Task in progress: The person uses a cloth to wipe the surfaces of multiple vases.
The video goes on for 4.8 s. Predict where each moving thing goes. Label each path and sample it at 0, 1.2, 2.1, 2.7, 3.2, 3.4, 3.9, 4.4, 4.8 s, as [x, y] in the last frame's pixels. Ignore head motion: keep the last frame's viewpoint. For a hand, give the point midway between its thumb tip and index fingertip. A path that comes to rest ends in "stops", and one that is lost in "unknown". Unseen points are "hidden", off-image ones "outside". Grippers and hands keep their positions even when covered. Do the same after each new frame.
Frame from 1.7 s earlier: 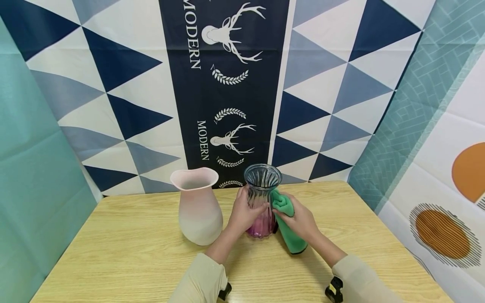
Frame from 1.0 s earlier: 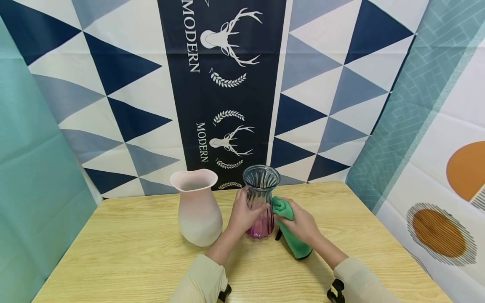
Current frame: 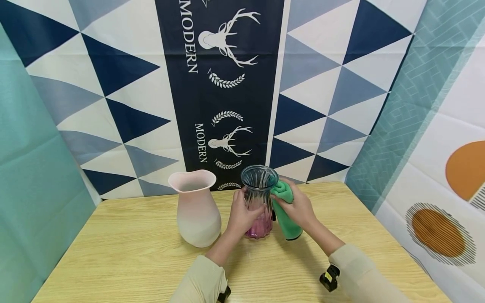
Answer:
green cloth: [286, 210] [287, 227] [288, 230] [286, 208] [284, 211] [284, 213] [286, 223] [289, 233] [289, 226]
right hand: [284, 188] [281, 207] [283, 209] [286, 187] [281, 189] [280, 191] [281, 203] [282, 213] [284, 205]

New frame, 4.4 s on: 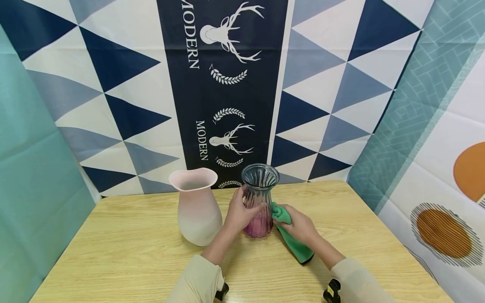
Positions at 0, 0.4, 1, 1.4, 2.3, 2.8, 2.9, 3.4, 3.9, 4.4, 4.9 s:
green cloth: [291, 233] [291, 225] [289, 208] [288, 211] [290, 226] [292, 231] [292, 230] [291, 216] [289, 205] [288, 210] [290, 217]
right hand: [284, 213] [286, 204] [288, 184] [284, 189] [284, 205] [285, 210] [286, 210] [290, 195] [288, 183] [285, 191] [285, 198]

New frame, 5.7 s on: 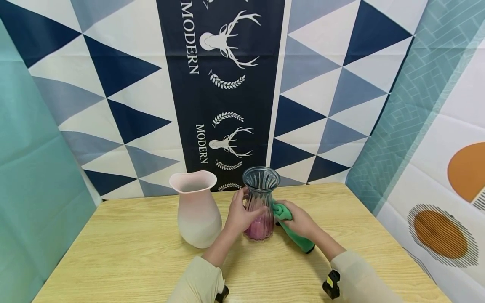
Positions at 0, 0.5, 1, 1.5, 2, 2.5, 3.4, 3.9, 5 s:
green cloth: [291, 228] [289, 215] [285, 207] [286, 213] [289, 220] [291, 226] [290, 216] [288, 210] [290, 221]
right hand: [285, 210] [288, 195] [285, 187] [285, 194] [285, 203] [287, 210] [289, 199] [288, 191] [286, 204]

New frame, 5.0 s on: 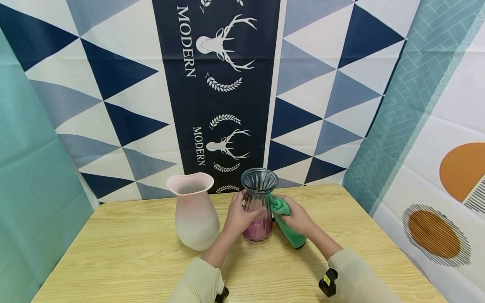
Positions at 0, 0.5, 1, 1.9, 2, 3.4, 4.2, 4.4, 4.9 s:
green cloth: [286, 222] [289, 228] [288, 222] [286, 219] [286, 220] [289, 215] [287, 211] [286, 215] [286, 222]
right hand: [282, 205] [285, 211] [285, 204] [283, 200] [284, 201] [287, 196] [286, 192] [284, 196] [283, 203]

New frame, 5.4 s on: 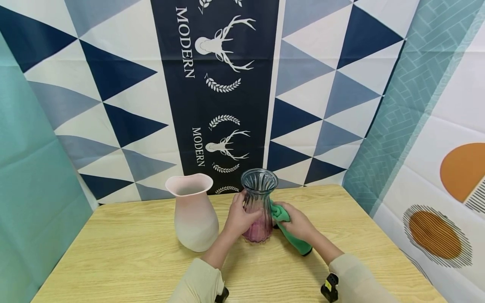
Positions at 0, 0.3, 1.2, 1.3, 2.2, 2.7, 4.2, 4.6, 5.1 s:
green cloth: [289, 230] [290, 230] [288, 208] [288, 210] [285, 220] [286, 226] [286, 215] [284, 216] [285, 220]
right hand: [284, 211] [285, 211] [288, 189] [287, 189] [282, 200] [282, 205] [285, 194] [283, 195] [283, 198]

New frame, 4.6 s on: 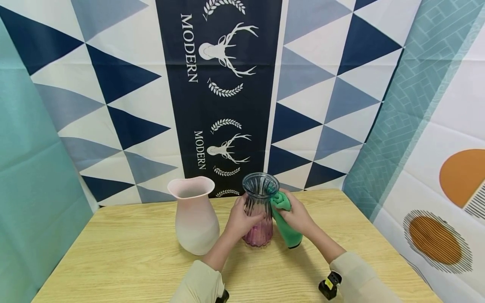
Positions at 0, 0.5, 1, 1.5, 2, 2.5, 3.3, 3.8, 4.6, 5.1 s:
green cloth: [285, 220] [286, 224] [287, 230] [291, 236] [291, 230] [289, 216] [286, 219] [287, 225] [291, 236] [288, 227]
right hand: [284, 199] [283, 202] [283, 209] [284, 216] [286, 209] [288, 195] [283, 199] [284, 205] [284, 217] [285, 207]

